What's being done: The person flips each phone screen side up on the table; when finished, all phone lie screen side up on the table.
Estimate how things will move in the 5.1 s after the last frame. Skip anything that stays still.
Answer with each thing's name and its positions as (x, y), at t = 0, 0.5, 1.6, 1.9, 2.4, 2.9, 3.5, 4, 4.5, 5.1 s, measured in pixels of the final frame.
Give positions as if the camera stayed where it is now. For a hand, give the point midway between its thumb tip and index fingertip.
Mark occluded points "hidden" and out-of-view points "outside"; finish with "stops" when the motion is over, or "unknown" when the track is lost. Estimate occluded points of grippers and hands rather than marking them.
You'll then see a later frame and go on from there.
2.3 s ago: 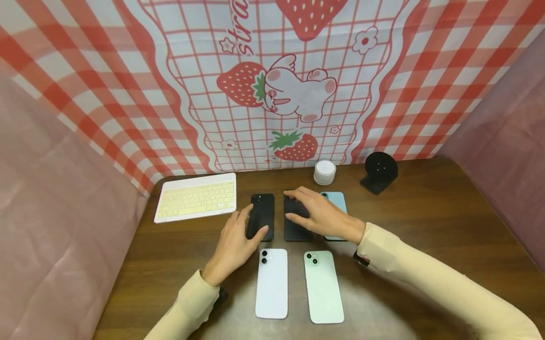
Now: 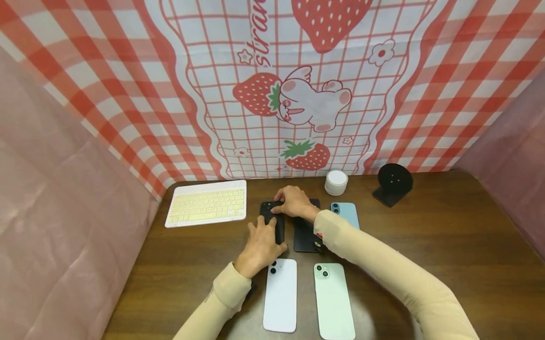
left hand: (281, 230) (279, 229) (269, 223) (264, 225) (258, 222) (260, 229) (262, 234) (263, 234) (262, 234) (263, 228)
right hand: (273, 205) (275, 204) (272, 202) (272, 206) (273, 212) (274, 212) (276, 212) (277, 212) (277, 212) (288, 209)

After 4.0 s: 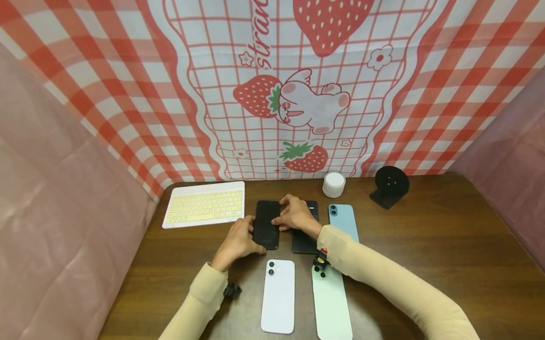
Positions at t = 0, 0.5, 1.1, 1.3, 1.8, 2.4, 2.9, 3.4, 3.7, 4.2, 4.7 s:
left hand: (261, 235) (260, 235) (262, 229) (268, 224) (296, 227) (314, 232) (318, 239) stops
right hand: (275, 213) (276, 213) (287, 210) (295, 206) (310, 204) (312, 204) (311, 206) stops

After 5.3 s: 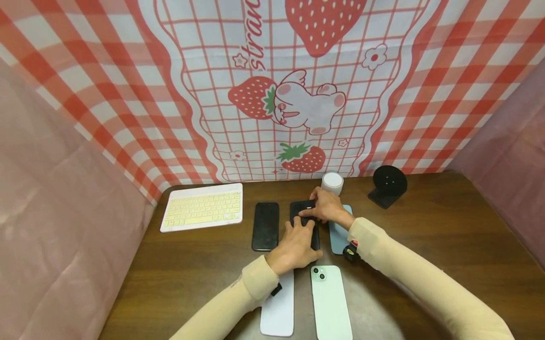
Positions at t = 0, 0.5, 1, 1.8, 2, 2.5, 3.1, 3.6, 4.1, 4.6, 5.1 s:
left hand: (318, 237) (315, 231) (309, 226) (299, 221) (295, 222) (290, 226) (290, 228) (290, 229) (292, 228) (301, 223) (326, 224)
right hand: (305, 206) (306, 200) (307, 197) (302, 207) (303, 208) (305, 212) (309, 215) (310, 214) (310, 216) (316, 218) (332, 215)

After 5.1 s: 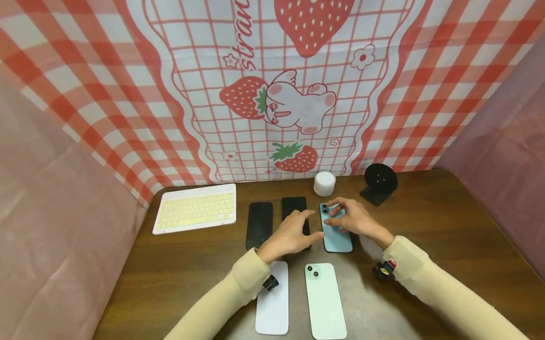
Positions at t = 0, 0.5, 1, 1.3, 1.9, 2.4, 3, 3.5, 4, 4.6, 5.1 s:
light blue phone: (336, 228) (336, 228) (336, 228) (336, 228) (337, 228) (336, 228) (337, 227) (337, 225) (336, 222) (331, 221) (326, 223)
left hand: (318, 222) (337, 228) (347, 233) (349, 236) (350, 236) (349, 237) (349, 237) (350, 231) (347, 225) (337, 218) (330, 216)
right hand: (325, 213) (336, 209) (339, 206) (339, 207) (339, 207) (340, 207) (340, 207) (338, 204) (339, 197) (335, 203) (329, 211)

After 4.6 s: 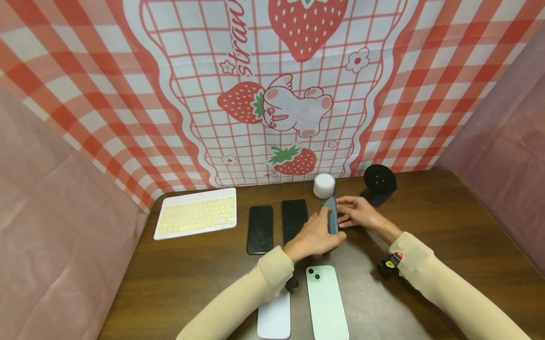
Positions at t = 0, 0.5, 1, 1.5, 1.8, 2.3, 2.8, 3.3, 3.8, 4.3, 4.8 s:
left hand: (337, 219) (330, 218) (322, 221) (320, 221) (320, 221) (321, 225) (323, 229) (322, 228) (312, 225) (283, 237) (269, 258)
right hand: (334, 205) (329, 213) (331, 215) (334, 215) (336, 215) (338, 215) (339, 214) (340, 217) (331, 226) (308, 246) (290, 259)

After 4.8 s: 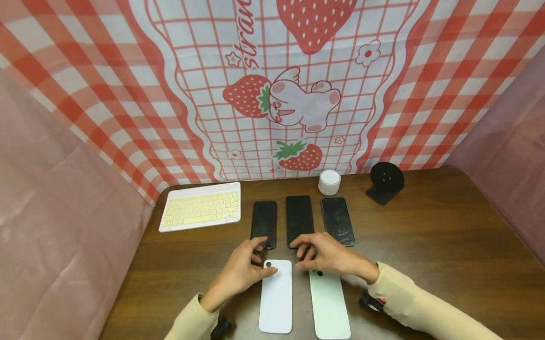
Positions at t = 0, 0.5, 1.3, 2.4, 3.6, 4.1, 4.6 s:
left hand: (272, 254) (274, 277) (291, 307) (288, 303) (288, 299) (283, 295) (279, 289)
right hand: (294, 256) (289, 264) (286, 267) (284, 266) (281, 262) (281, 255) (279, 259)

